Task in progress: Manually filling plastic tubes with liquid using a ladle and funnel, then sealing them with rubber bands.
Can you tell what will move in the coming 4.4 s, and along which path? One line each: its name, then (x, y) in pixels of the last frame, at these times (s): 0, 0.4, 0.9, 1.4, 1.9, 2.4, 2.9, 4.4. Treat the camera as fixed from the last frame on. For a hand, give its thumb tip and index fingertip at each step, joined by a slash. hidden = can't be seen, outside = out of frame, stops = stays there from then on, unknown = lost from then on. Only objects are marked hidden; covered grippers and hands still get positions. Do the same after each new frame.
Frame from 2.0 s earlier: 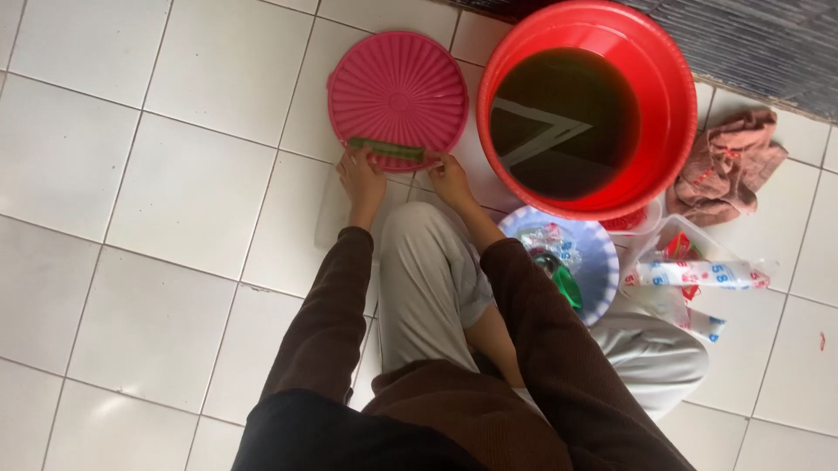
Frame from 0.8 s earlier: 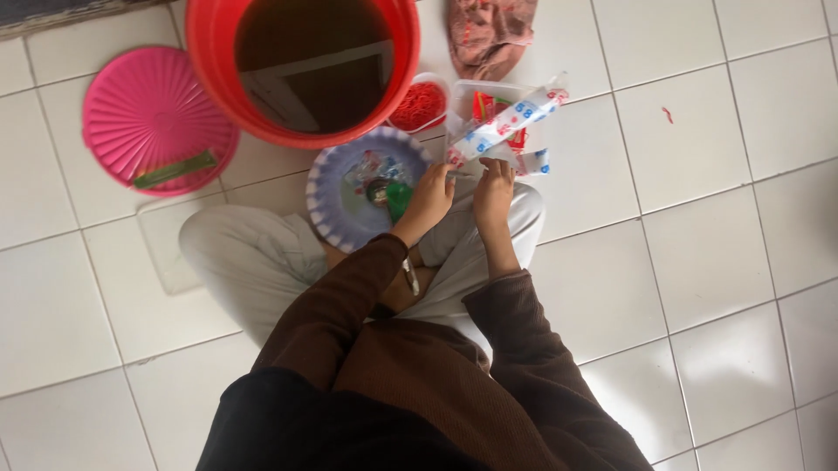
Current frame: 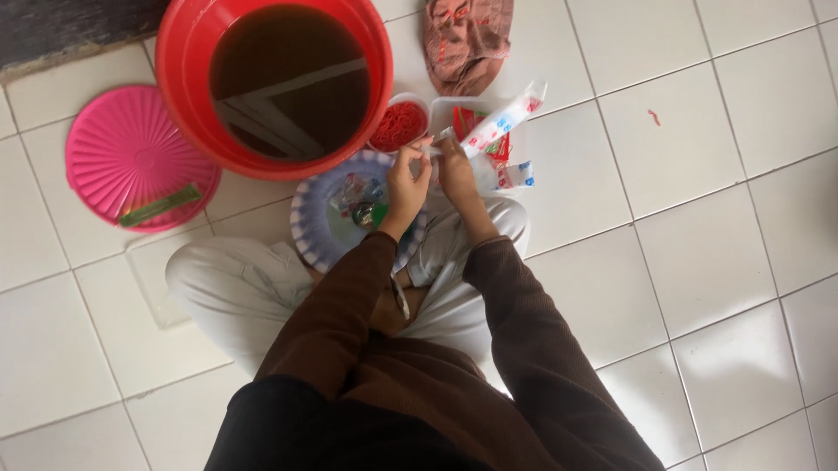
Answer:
green plastic funnel: (380, 215) (380, 215) (386, 206) (329, 232) (325, 240) (336, 235) (340, 236) (267, 223)
metal ladle: (381, 255) (381, 255) (381, 255) (381, 255) (381, 255) (381, 255) (381, 255) (390, 126)
clear plastic tube bag: (431, 145) (291, 193) (297, 235) (305, 255) (301, 259) (306, 258) (310, 259) hidden
printed pack of plastic tubes: (498, 124) (489, 122) (483, 134) stops
left hand: (427, 154)/(423, 160) (284, 191)/(283, 193) (299, 238)/(272, 221) (310, 254)/(304, 249) (311, 257)/(298, 248) (308, 259)/(298, 248) (316, 261)/(309, 245) (276, 233)/(214, 206)
right hand: (439, 155)/(438, 146) (426, 163)/(426, 155) (388, 228)/(393, 217) (333, 270)/(341, 267) (330, 278)/(336, 277) (340, 271)/(348, 271) (339, 273)/(343, 277) (422, 154)/(428, 149)

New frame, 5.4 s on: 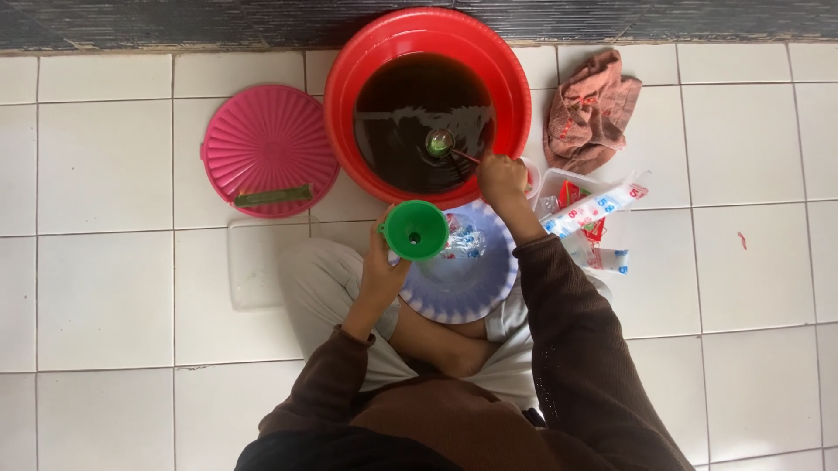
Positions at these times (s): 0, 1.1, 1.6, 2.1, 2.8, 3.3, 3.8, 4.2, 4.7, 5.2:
green plastic funnel: (415, 230) (422, 205) (414, 205) (412, 204) (403, 195) (414, 215) (428, 226) (426, 223) (424, 211) (417, 205)
metal ladle: (465, 156) (467, 216) (470, 227) (484, 159) (470, 164) (485, 168) (487, 235) (491, 240) (494, 217) (482, 155)
clear plastic tube bag: hidden hidden (427, 249) hidden hidden (417, 254) (426, 264) (428, 269) (425, 263) (424, 256)
left hand: (417, 244)/(389, 203) (426, 227)/(387, 188) (422, 224)/(381, 178) (418, 216)/(383, 173) (410, 215)/(376, 174) (419, 232)/(391, 190) (433, 240)/(405, 197) (432, 242)/(401, 194) (425, 227)/(394, 183) (422, 222)/(394, 180)
right hand: (486, 169)/(489, 168) (504, 233)/(506, 224) (512, 256)/(518, 254) (507, 188)/(506, 180) (487, 172)/(489, 173) (509, 179)/(512, 173) (525, 251)/(527, 238) (532, 256)/(536, 250) (533, 234)/(540, 239) (506, 167)/(504, 169)

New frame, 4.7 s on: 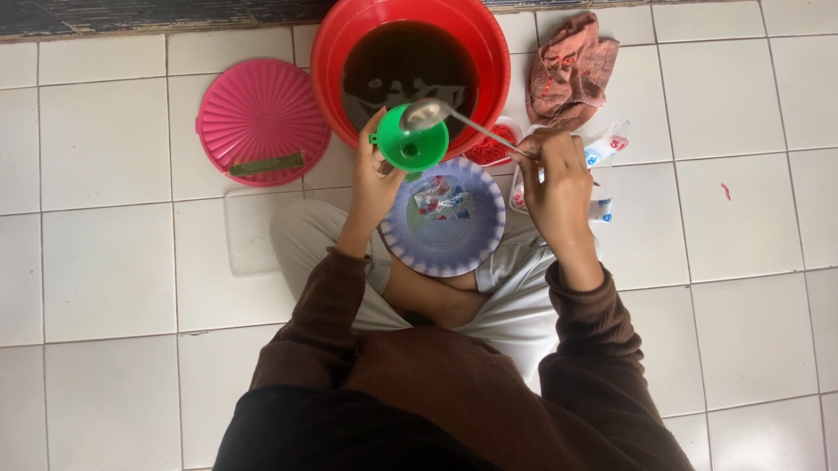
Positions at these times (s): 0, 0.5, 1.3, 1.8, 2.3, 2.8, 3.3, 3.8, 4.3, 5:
green plastic funnel: (411, 139) (406, 141) (402, 143) (408, 158) (415, 171) (419, 163) (413, 161) (409, 142) (402, 131) (405, 145)
metal ladle: (477, 128) (469, 106) (471, 111) (485, 112) (475, 155) (477, 155) (476, 139) (479, 109) (466, 115) (470, 103)
clear plastic tube bag: (415, 191) (415, 191) (413, 193) (411, 206) (413, 215) (411, 219) (413, 216) (413, 197) (413, 187) (410, 203)
left hand: (414, 156)/(381, 109) (411, 157)/(382, 117) (408, 162)/(381, 126) (412, 174)/(384, 136) (422, 188)/(391, 147) (417, 176)/(386, 131) (412, 170)/(382, 127) (407, 152)/(378, 112) (400, 149)/(371, 110) (403, 160)/(377, 123)
right hand: (515, 148)/(523, 149) (494, 117)/(492, 118) (493, 119)/(499, 113) (517, 115)/(517, 113) (505, 155)/(507, 149) (509, 157)/(519, 158) (524, 142)/(532, 150) (498, 123)/(501, 124) (484, 117)/(483, 118) (502, 105)/(503, 105)

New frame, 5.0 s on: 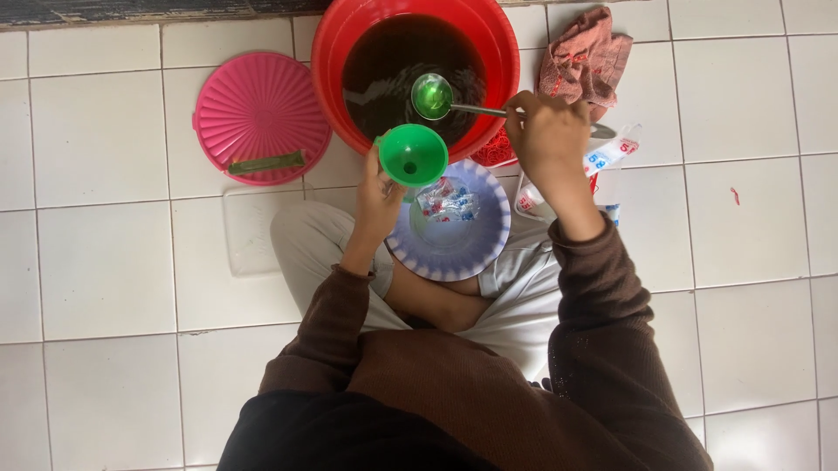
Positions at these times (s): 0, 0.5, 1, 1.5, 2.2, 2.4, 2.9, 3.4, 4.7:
green plastic funnel: (412, 156) (429, 179) (424, 182) (416, 184) (408, 158) (409, 157) (411, 159) (408, 168) (420, 192)
metal ladle: (479, 110) (488, 166) (485, 179) (483, 185) (491, 84) (481, 93) (468, 118) (479, 119) (492, 186)
clear plastic tube bag: (416, 215) (418, 224) (416, 237) (415, 239) (420, 208) (421, 203) (420, 204) (418, 217) (417, 245)
left hand: (410, 171)/(383, 132) (429, 201)/(393, 152) (428, 198)/(388, 148) (423, 195)/(383, 147) (414, 169)/(390, 137) (415, 168)/(393, 135) (417, 170)/(398, 138) (415, 181)/(380, 131) (425, 199)/(390, 150)
right hand: (512, 112)/(514, 112) (521, 168)/(530, 164) (522, 184)/(536, 189) (514, 186)/(525, 191) (514, 108)/(522, 109) (500, 109)/(505, 114) (489, 115)/(489, 118) (493, 126)/(507, 122) (516, 195)/(532, 191)

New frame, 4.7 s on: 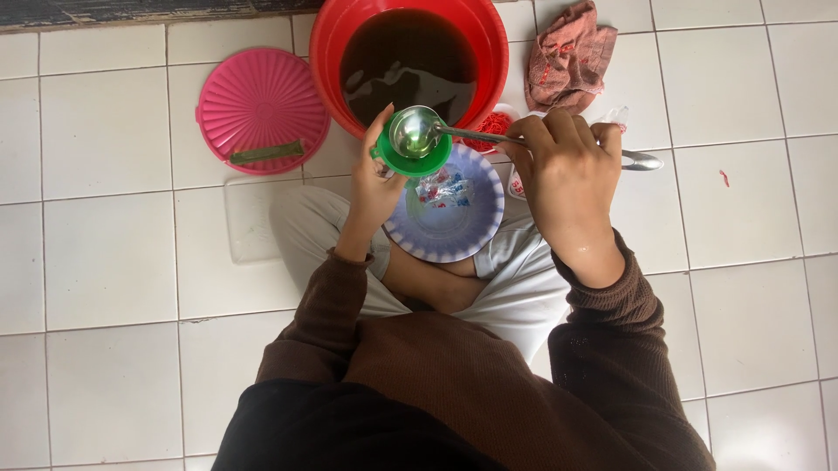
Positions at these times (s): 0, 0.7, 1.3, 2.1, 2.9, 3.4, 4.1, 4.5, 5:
green plastic funnel: (415, 148) (412, 136) (407, 126) (406, 130) (414, 146) (409, 145) (408, 133) (397, 120) (396, 120)
metal ladle: (483, 136) (480, 117) (473, 93) (465, 96) (473, 134) (477, 142) (476, 81) (472, 89) (464, 106)
clear plastic tube bag: (414, 201) (414, 193) (416, 172) (412, 175) (411, 199) (411, 201) (416, 186) (415, 167) (411, 165)
left hand: (421, 156)/(386, 105) (417, 149)/(386, 101) (412, 137)/(386, 95) (408, 142)/(380, 97) (420, 162)/(386, 109) (415, 157)/(383, 108) (411, 145)/(383, 98) (402, 130)/(374, 86) (402, 128)/(375, 86)
right hand: (507, 146)/(522, 137) (506, 123)/(524, 125) (486, 105)/(495, 99) (485, 99)/(491, 98) (496, 140)/(497, 130) (501, 148)/(516, 147) (500, 100)/(514, 99) (491, 94)/(490, 95) (473, 108)/(485, 108)

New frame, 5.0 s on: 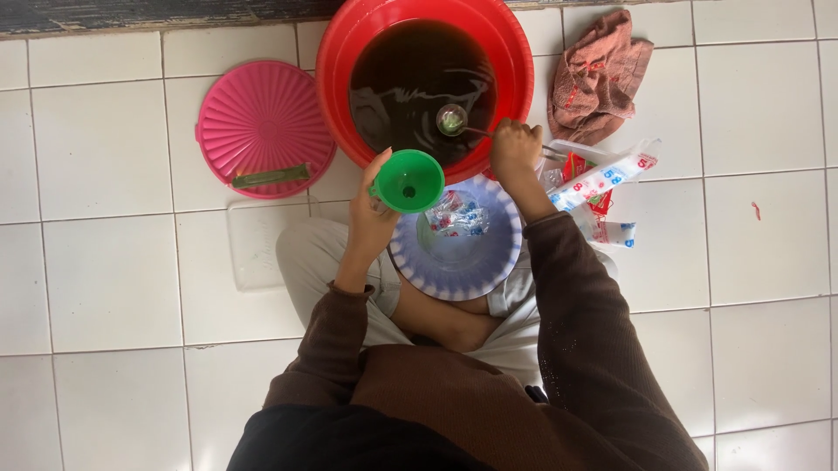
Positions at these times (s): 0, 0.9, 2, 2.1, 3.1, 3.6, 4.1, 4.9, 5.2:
green plastic funnel: (409, 182) (409, 199) (414, 211) (415, 207) (425, 218) (417, 199) (414, 201) (430, 235) (426, 252)
metal ladle: (479, 131) (473, 148) (503, 155) (504, 172) (514, 211) (500, 174) (467, 125) (482, 199) (466, 260)
clear plastic tube bag: (424, 230) (423, 249) (422, 259) (420, 259) (424, 268) (424, 248) (425, 245) hidden hidden
left hand: (415, 190)/(387, 147) (417, 210)/(382, 161) (423, 229)/(381, 172) (425, 231)/(387, 176) (434, 239)/(391, 177) (423, 217)/(400, 173) (408, 219)/(403, 193) (424, 235)/(419, 215) (420, 259)/(412, 247)
right hand: (490, 133)/(502, 134) (500, 150)/(496, 153) (530, 160)/(531, 155) (526, 175)/(536, 173) (546, 223)/(544, 217) (525, 179)/(523, 178) (490, 167)/(485, 144) (482, 233)/(487, 224) (468, 267)/(466, 256)

